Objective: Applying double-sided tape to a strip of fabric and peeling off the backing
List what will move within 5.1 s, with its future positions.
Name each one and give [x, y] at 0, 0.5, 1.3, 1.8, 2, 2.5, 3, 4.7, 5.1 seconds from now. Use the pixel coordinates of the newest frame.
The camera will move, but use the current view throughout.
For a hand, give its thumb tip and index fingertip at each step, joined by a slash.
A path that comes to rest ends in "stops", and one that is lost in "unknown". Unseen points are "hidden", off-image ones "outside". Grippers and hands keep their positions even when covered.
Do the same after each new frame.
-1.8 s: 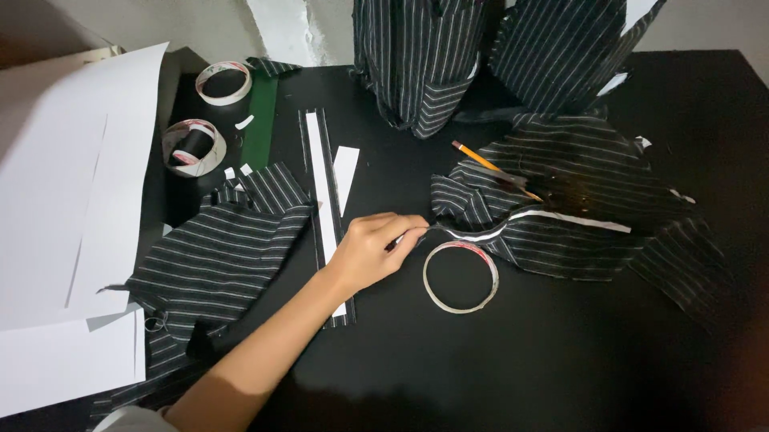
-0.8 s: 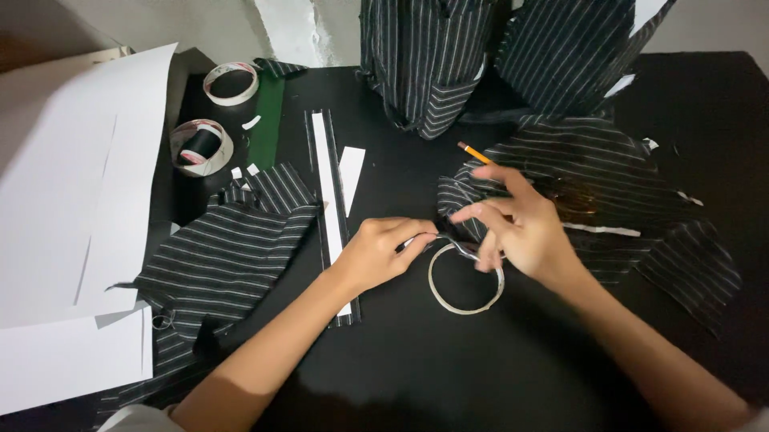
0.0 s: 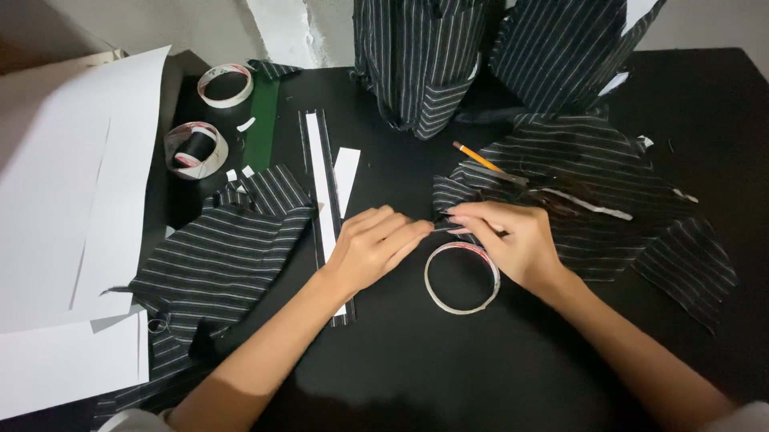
black pinstriped fabric strip with white tape: [442, 224] [443, 230] [441, 225] [438, 230] [435, 231] [427, 229] [427, 240] [489, 209] [433, 231]
left hand: [424, 228]/[430, 226] [443, 253]/[442, 222] [422, 226]/[429, 225] [417, 229]/[423, 233] [417, 229]/[422, 235] [415, 216]/[426, 221] [423, 225]/[430, 233] [416, 225]/[417, 216] [418, 231]/[422, 221]
right hand: [463, 214]/[451, 213] [463, 222]/[453, 216] [467, 222]/[455, 219] [463, 229]/[449, 230] [462, 230]/[443, 231] [440, 236]/[430, 226] [441, 240]/[429, 241] unknown

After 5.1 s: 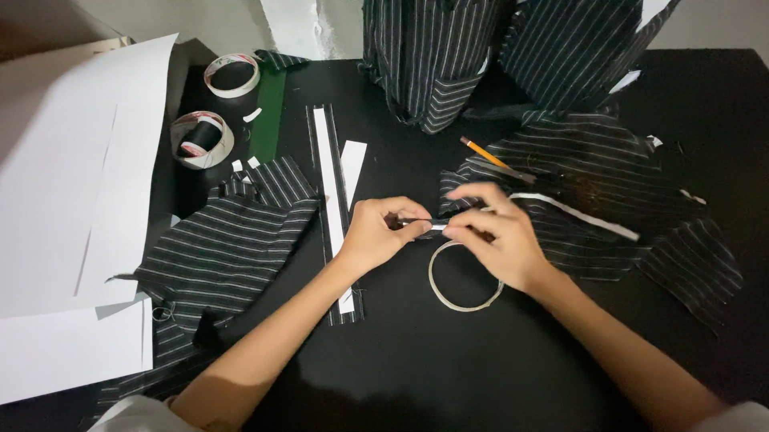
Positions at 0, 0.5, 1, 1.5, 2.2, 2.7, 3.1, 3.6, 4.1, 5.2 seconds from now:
black pinstriped fabric strip with white tape: [440, 226] [444, 227] [442, 227] [442, 228] [451, 218] [453, 215] [478, 197] [458, 208] [453, 215] [447, 228]
left hand: [425, 225]/[429, 215] [428, 225]/[433, 213] [429, 228]/[431, 214] [428, 228]/[431, 218] [436, 222]/[444, 224] [440, 224]/[445, 228] [438, 219]/[440, 217] [426, 211]/[425, 201] [431, 216]/[431, 206] [428, 225]/[435, 220]
right hand: [451, 224]/[452, 226] [457, 223]/[452, 235] [452, 231]/[452, 239] [453, 228]/[455, 240] [452, 222]/[454, 233] [452, 221]/[453, 232] [449, 215]/[453, 214] [487, 193]/[478, 173] [480, 197]/[463, 184] [460, 229]/[461, 238]

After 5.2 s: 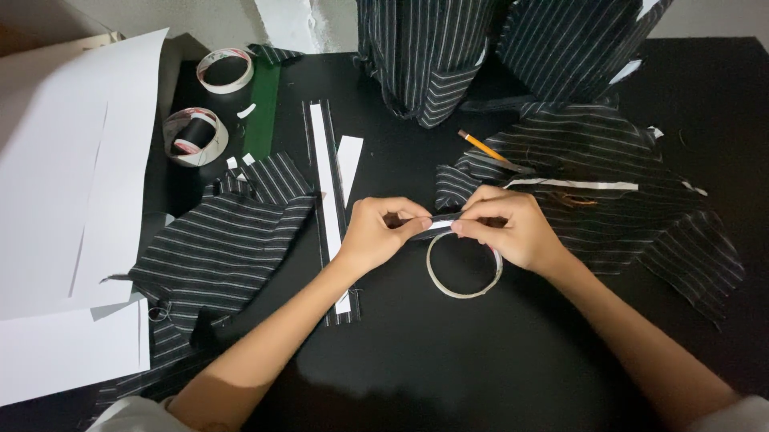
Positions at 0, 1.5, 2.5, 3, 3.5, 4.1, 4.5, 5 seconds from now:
black pinstriped fabric strip with white tape: [445, 223] [447, 204] [487, 223] [493, 217] [489, 216] [499, 187] [497, 191] [497, 193]
left hand: [426, 220]/[432, 215] [423, 203]/[430, 200] [445, 225]/[452, 229] [437, 222]/[439, 223] [431, 218]/[434, 219] [428, 220]/[440, 223] [424, 219]/[436, 219] [421, 220]/[431, 216]
right hand: [457, 224]/[459, 233] [441, 225]/[443, 221] [528, 152]/[514, 162] [732, 74]/[750, 62] [736, 107]/[733, 94] [467, 208]/[460, 201] [465, 215]/[456, 212] [464, 220]/[453, 220]

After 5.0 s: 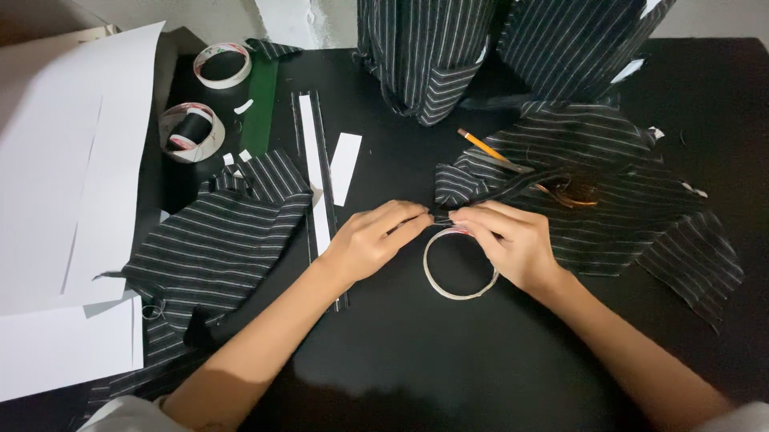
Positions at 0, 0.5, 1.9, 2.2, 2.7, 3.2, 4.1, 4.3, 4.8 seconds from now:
black pinstriped fabric strip with white tape: [497, 192] [492, 192] [489, 186] [472, 233] [470, 157] [465, 162] [467, 156] [468, 161] [472, 175]
left hand: [421, 218]/[431, 214] [425, 218]/[437, 214] [424, 213]/[432, 216] [431, 225]/[436, 224] [393, 185]/[393, 178] [409, 195]/[409, 184] [399, 188]/[399, 184] [406, 195]/[407, 187] [425, 217]/[428, 209]
right hand: [464, 218]/[453, 218] [461, 220]/[450, 222] [447, 231]/[441, 215] [442, 232]/[439, 240] [528, 180]/[518, 180] [456, 221]/[452, 223] [634, 128]/[659, 110] [606, 121]/[613, 105] [468, 203]/[465, 198]

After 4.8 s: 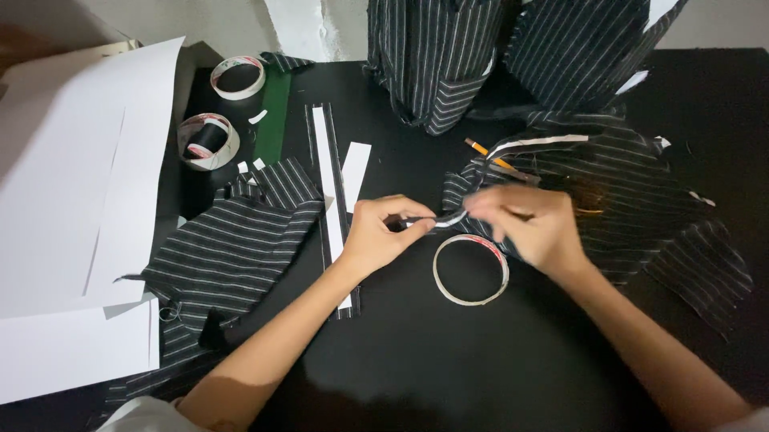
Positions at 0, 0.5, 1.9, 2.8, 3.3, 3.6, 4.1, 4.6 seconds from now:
black pinstriped fabric strip with white tape: [478, 182] [484, 193] [483, 194] [480, 194] [482, 192] [486, 191] [463, 230] [496, 214]
left hand: [432, 223]/[435, 215] [432, 229]/[434, 220] [433, 224]/[436, 223] [440, 230]/[435, 236] [427, 211]/[432, 215] [441, 224]/[448, 227] [452, 236]/[456, 237] [443, 228]/[444, 229]
right hand: [474, 209]/[472, 205] [466, 229]/[465, 230] [463, 228]/[464, 241] [454, 225]/[457, 241] [442, 235]/[445, 227] [452, 225]/[455, 226] [460, 220]/[460, 223] [535, 180]/[546, 131]

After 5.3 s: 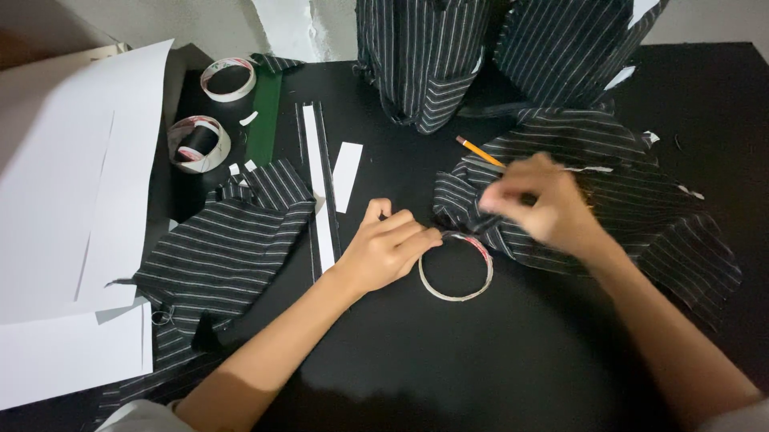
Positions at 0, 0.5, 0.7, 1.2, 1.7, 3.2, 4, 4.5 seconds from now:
black pinstriped fabric strip with white tape: [481, 226] [495, 211] [496, 212] [453, 228] [482, 194] [480, 197] [467, 200] [443, 224]
left hand: [437, 235]/[440, 237] [428, 220]/[427, 227] [429, 224]/[430, 229] [436, 231]/[437, 232] [424, 216]/[432, 214] [423, 223]/[434, 221] [430, 225]/[434, 230] [425, 219]/[430, 218]
right hand: [480, 204]/[486, 207] [654, 139]/[636, 138] [617, 119]/[613, 113] [469, 209]/[454, 203] [458, 214]/[444, 206] [465, 222]/[451, 222] [444, 237]/[430, 232] [443, 225]/[436, 218]

